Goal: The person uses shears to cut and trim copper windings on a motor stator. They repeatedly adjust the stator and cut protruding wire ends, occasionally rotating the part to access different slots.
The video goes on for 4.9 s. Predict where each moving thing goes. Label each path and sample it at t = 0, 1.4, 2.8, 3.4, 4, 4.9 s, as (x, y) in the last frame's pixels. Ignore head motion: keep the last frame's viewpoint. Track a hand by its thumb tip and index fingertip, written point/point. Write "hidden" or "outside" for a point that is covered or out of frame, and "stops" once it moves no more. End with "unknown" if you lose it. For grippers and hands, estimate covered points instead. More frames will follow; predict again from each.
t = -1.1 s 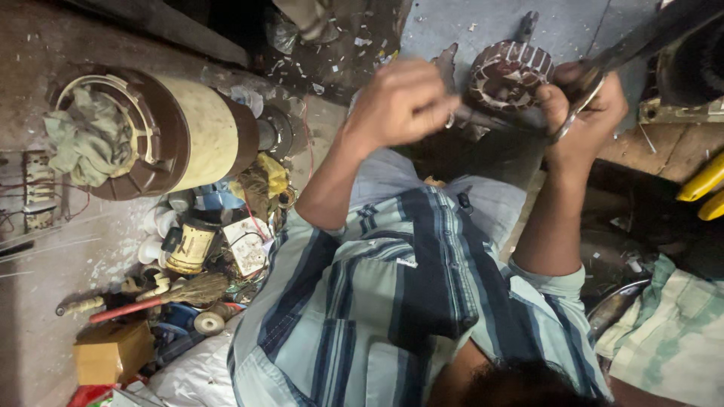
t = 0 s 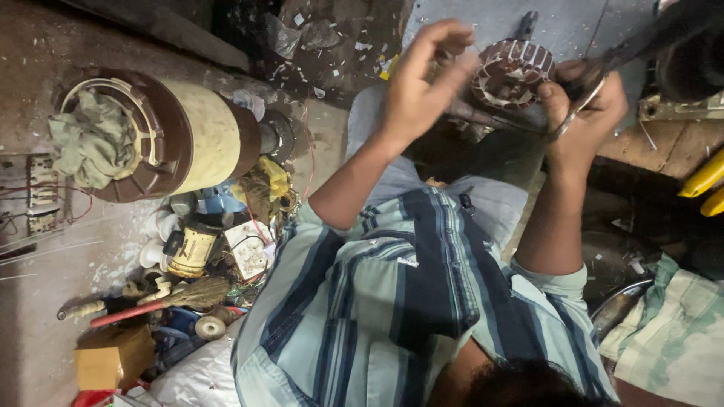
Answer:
round motor stator with shaft: (512, 74) (524, 59) (511, 60) (509, 54) (515, 52) (510, 56)
large metal shears: (600, 70) (596, 69) (588, 71) (583, 65) stops
left hand: (472, 61)/(465, 36) (519, 73)/(517, 56) (487, 108)/(492, 98) (495, 76)/(499, 59) (492, 68)/(489, 56) (486, 91)/(494, 79)
right hand: (547, 83)/(569, 80) (527, 95)/(561, 82) (523, 93)/(549, 83) (517, 89)/(549, 78) (523, 85)/(550, 75) (524, 87)/(551, 75)

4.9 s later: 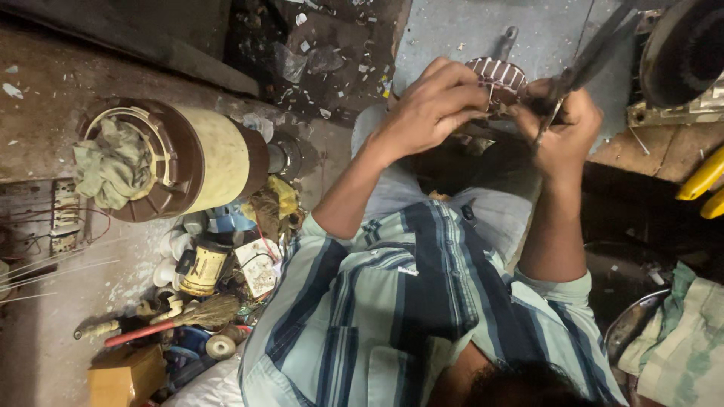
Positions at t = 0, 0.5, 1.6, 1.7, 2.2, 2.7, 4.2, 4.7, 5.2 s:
large metal shears: (568, 83) (566, 84) (572, 78) (573, 78) (575, 79) (570, 77) (577, 90) (493, 153) (471, 148)
left hand: (473, 115)/(480, 103) (482, 122)/(476, 105) (484, 98)/(486, 82) (481, 93)/(480, 81) (481, 91)/(476, 72) (363, 37)/(356, 31) (461, 95)/(458, 85) (466, 89)/(464, 77) (460, 85)/(457, 73)
right hand: (511, 107)/(535, 96) (515, 107)/(536, 96) (525, 102)/(540, 99) (523, 101)/(540, 98) (523, 98)/(539, 93) (522, 105)/(535, 95) (523, 104)/(545, 95) (463, 191)/(482, 188) (470, 207)/(464, 205)

